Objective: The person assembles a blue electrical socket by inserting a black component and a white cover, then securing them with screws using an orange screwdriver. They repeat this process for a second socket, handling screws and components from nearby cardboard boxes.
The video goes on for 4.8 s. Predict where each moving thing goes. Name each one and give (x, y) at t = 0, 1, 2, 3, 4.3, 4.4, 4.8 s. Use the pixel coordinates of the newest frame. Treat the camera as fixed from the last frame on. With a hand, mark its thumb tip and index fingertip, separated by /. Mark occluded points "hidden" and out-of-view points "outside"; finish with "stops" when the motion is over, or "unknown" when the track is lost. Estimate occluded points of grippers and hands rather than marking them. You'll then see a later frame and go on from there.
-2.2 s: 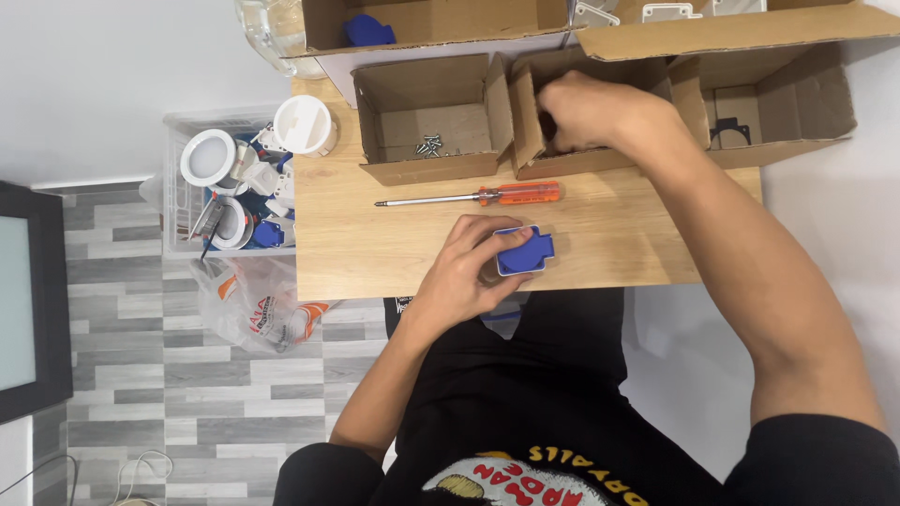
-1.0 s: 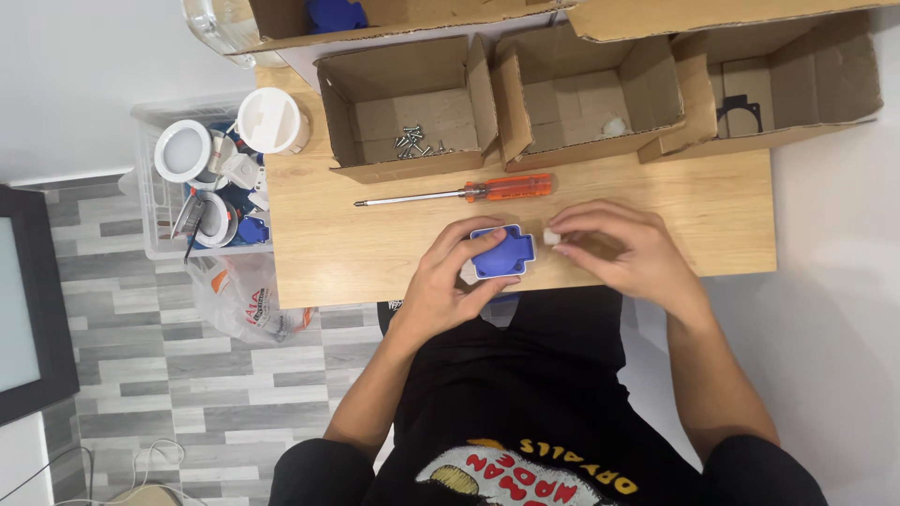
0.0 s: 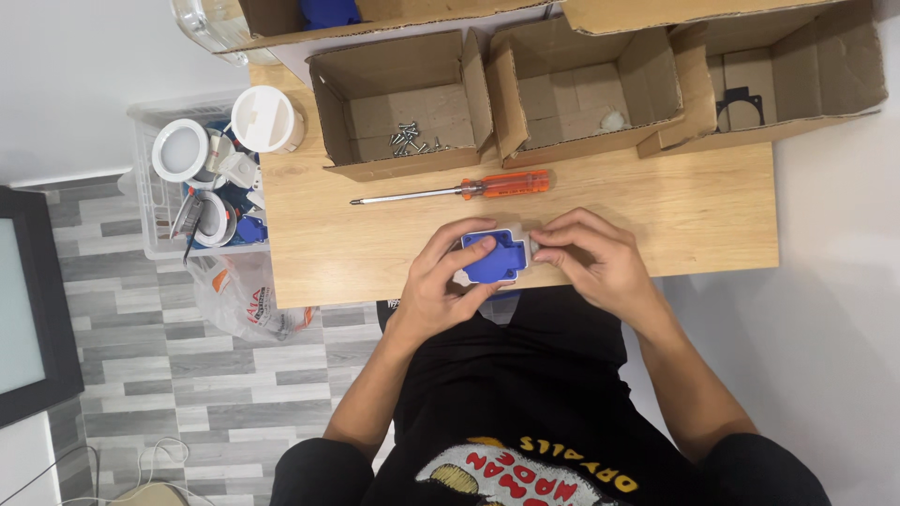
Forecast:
blue socket with white housing: (494, 256) (508, 277) (493, 259) (505, 255) (499, 242) stops
orange-handled screwdriver: (463, 190) (463, 190) (483, 198) (581, 130) (540, 105) (579, 124) (697, 215)
small silver screw: hidden hidden hidden hidden (400, 96) (417, 104) (468, 160)
left hand: (507, 276)/(495, 238) (512, 293)/(525, 303) (509, 281)/(496, 242) (494, 260)/(490, 224) (501, 274)/(466, 209) (470, 252)/(437, 200) (483, 187)/(443, 147)
right hand: (533, 250)/(531, 237) (543, 247)/(533, 246) (541, 208)/(539, 186) (694, 154)/(669, 141) (646, 151)/(696, 124) (692, 168)/(742, 134) (852, 273)/(817, 204)

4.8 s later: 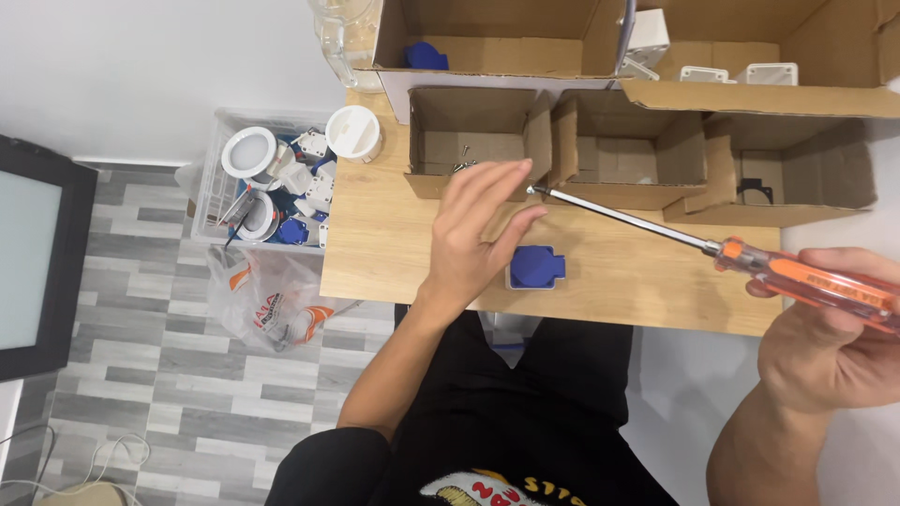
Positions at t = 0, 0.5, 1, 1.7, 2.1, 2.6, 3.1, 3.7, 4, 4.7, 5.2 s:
orange-handled screwdriver: (726, 253) (711, 274) (684, 271) (664, 224) (628, 212) (611, 207) (606, 204) (615, 203) (610, 216) (598, 216) (604, 211)
small silver screw: (530, 190) (526, 219) (520, 222) (562, 247) (562, 242) (570, 238) (566, 245) (567, 242) (569, 241) (574, 237) (579, 234)
left hand: (545, 209)/(524, 167) (535, 224)/(535, 203) (521, 223)/(527, 207) (571, 299)/(562, 225) (575, 308)/(563, 245) (572, 298)/(562, 246) (571, 296)/(559, 247) (570, 295)/(560, 246) (570, 296)/(550, 263) (571, 294)/(555, 248) (571, 294)/(558, 246)
right hand: (852, 316)/(823, 267) (824, 324)/(868, 304) (784, 323)/(833, 309) (725, 219)/(787, 153) (650, 204)/(680, 141) (600, 206)/(633, 144) (548, 211)/(625, 166) (579, 202)/(633, 163) (533, 230)/(638, 197) (553, 225)/(625, 203) (642, 223)/(578, 150)

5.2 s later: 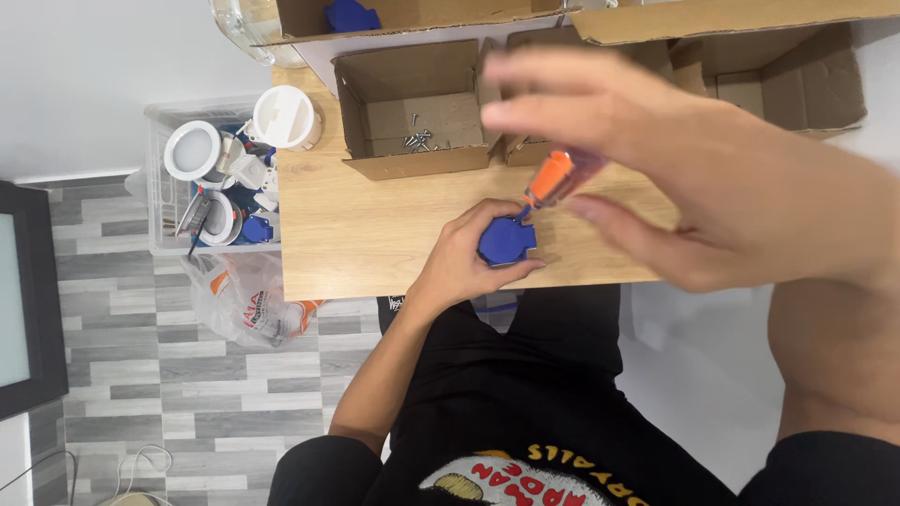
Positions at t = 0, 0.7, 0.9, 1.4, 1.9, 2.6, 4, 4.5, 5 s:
blue socket with white housing: (506, 242) (506, 243) (505, 243) (506, 243) (504, 245) (506, 244) (504, 246) (499, 225) (496, 228)
orange-handled screwdriver: (541, 193) (550, 189) (546, 196) (558, 193) (557, 196) (561, 193) (675, 205) (481, 87) (514, 92)
small silver screw: hidden hidden hidden hidden hidden hidden (408, 122) (409, 110) (409, 102)
left hand: (543, 264)/(523, 214) (541, 267)/(517, 225) (542, 268)/(520, 221) (542, 266)/(523, 216) (542, 266)/(521, 222) (543, 267)/(521, 221) (537, 268)/(511, 221) (540, 248)/(505, 204) (531, 255)/(496, 199)
right hand: (591, 196)/(500, 122) (469, 199)/(533, 136) (503, 214)/(514, 128) (543, 179)/(537, 135) (517, 209)/(509, 139) (502, 185)/(547, 129) (773, 244)/(727, 211) (496, 107)/(537, 92) (556, 107)/(629, 62)

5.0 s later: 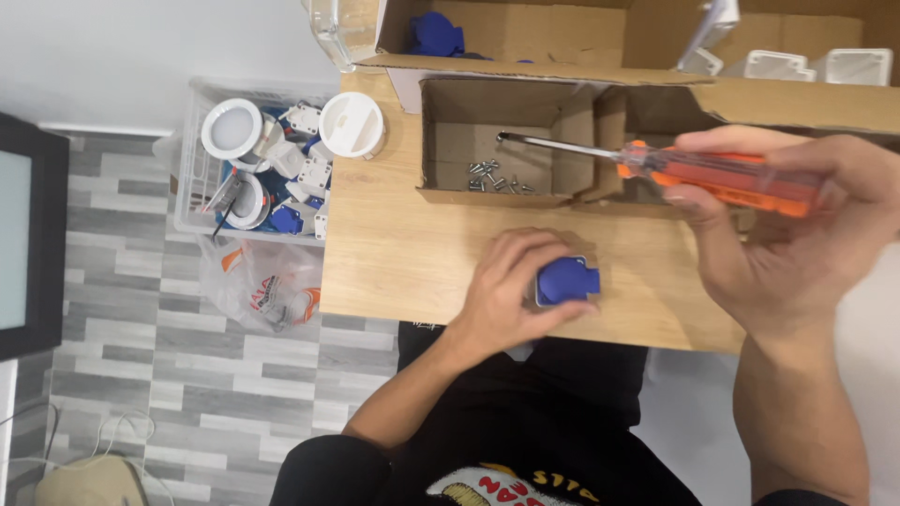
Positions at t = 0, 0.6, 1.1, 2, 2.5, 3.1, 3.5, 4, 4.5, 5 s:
blue socket with white housing: (565, 281) (566, 304) (566, 304) (566, 304) (569, 308) (563, 309) (565, 306) (570, 325) stops
orange-handled screwdriver: (633, 159) (782, 307) (784, 332) (726, 327) (733, 352) (709, 345) (695, 346) (687, 353) (696, 379) (691, 357)
small silver screw: (499, 138) (559, 234) (555, 242) (549, 230) (586, 285) (597, 325) (598, 327) (602, 325) (605, 340) (600, 331)
left hand: (595, 313)/(567, 248) (560, 254)/(557, 222) (562, 258)/(570, 247) (552, 242)/(552, 236) (597, 295)/(595, 278) (594, 324)/(596, 279) (603, 340)/(588, 281) (608, 344)/(596, 306) stops
right hand: (677, 183)/(784, 159) outside (890, 374)/outside (785, 372)/(821, 377) (775, 362)/outside (740, 331)/(876, 315) (747, 340)/(816, 287) (653, 301)/(722, 281) (708, 352)/(720, 288) (637, 328)/(719, 307)

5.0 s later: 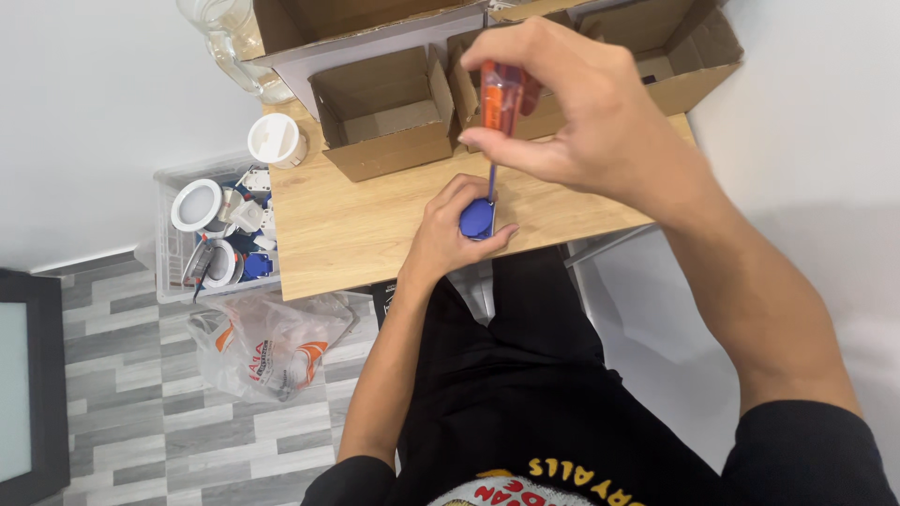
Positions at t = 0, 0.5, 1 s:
right hand: (461, 134)/(472, 70) (427, 145)/(469, 66) (484, 139)/(466, 49)

